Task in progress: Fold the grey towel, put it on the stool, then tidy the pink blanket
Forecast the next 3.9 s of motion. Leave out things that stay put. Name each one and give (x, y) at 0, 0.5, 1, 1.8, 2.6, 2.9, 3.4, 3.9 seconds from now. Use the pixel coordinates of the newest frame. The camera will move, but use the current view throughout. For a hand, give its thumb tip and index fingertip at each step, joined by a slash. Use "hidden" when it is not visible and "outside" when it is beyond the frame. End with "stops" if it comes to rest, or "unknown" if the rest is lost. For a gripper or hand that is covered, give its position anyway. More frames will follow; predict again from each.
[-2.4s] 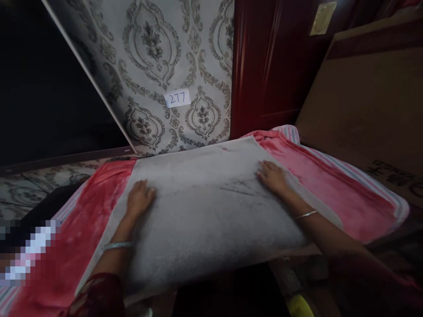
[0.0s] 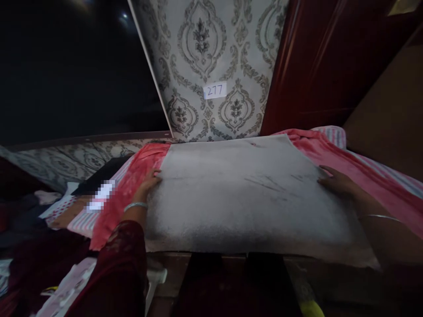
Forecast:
grey towel: (237, 183) (240, 183) (238, 182) (231, 185) (229, 182) (230, 188) (237, 218) (249, 190)
left hand: (161, 180)/(161, 173) (164, 181)/(166, 177) (160, 174)/(162, 171) (158, 176)/(158, 176) (171, 176)/(171, 178) (164, 175)/(164, 176) (122, 176)/(125, 175) (130, 127)/(130, 125)

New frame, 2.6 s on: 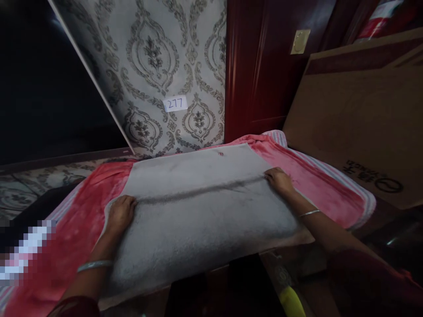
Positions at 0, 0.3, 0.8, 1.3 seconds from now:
grey towel: (202, 195) (202, 202) (206, 238) (217, 203)
left hand: (136, 202)/(137, 204) (124, 203)/(126, 204) (52, 222)/(60, 218) (65, 154)/(65, 151)
right hand: (266, 176)/(263, 176) (276, 177)/(272, 177) (343, 174)/(336, 169) (302, 125)/(300, 121)

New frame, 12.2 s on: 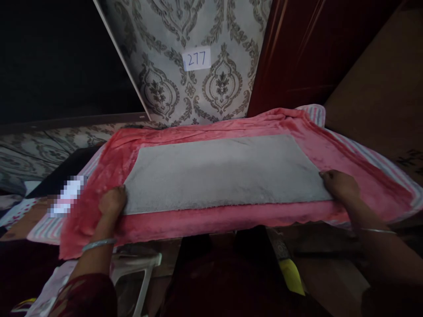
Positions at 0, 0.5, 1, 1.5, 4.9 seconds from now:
grey towel: (221, 172) (217, 174) (218, 178) (219, 179) (210, 182)
right hand: (320, 173)/(321, 178) (253, 150)/(249, 147) (225, 142)/(224, 141) (226, 142)/(225, 143) (277, 126)/(278, 130)

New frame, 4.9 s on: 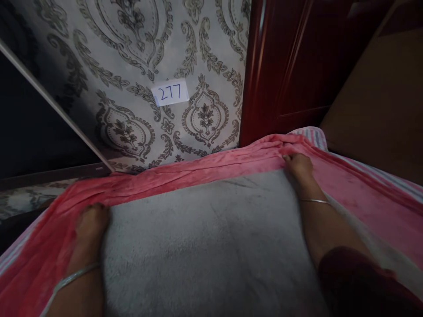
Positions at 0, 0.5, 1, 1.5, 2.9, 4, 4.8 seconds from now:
right hand: (281, 157)/(283, 161) (227, 180)/(223, 176) (233, 179)/(229, 172) (258, 270)/(243, 240) (194, 293)/(180, 268) (146, 217)/(143, 207) (122, 231)/(120, 220)

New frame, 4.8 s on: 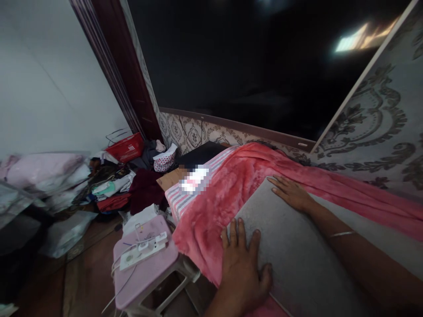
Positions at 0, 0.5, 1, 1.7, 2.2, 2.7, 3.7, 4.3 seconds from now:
left hand: (272, 270)/(260, 233) (271, 267)/(259, 232) (272, 265)/(260, 232) outside outside outside unknown
right hand: (271, 189)/(266, 179) (271, 187)/(269, 178) (330, 286)/(310, 250) (368, 255)/(350, 229) (400, 252)/(386, 225) outside outside outside

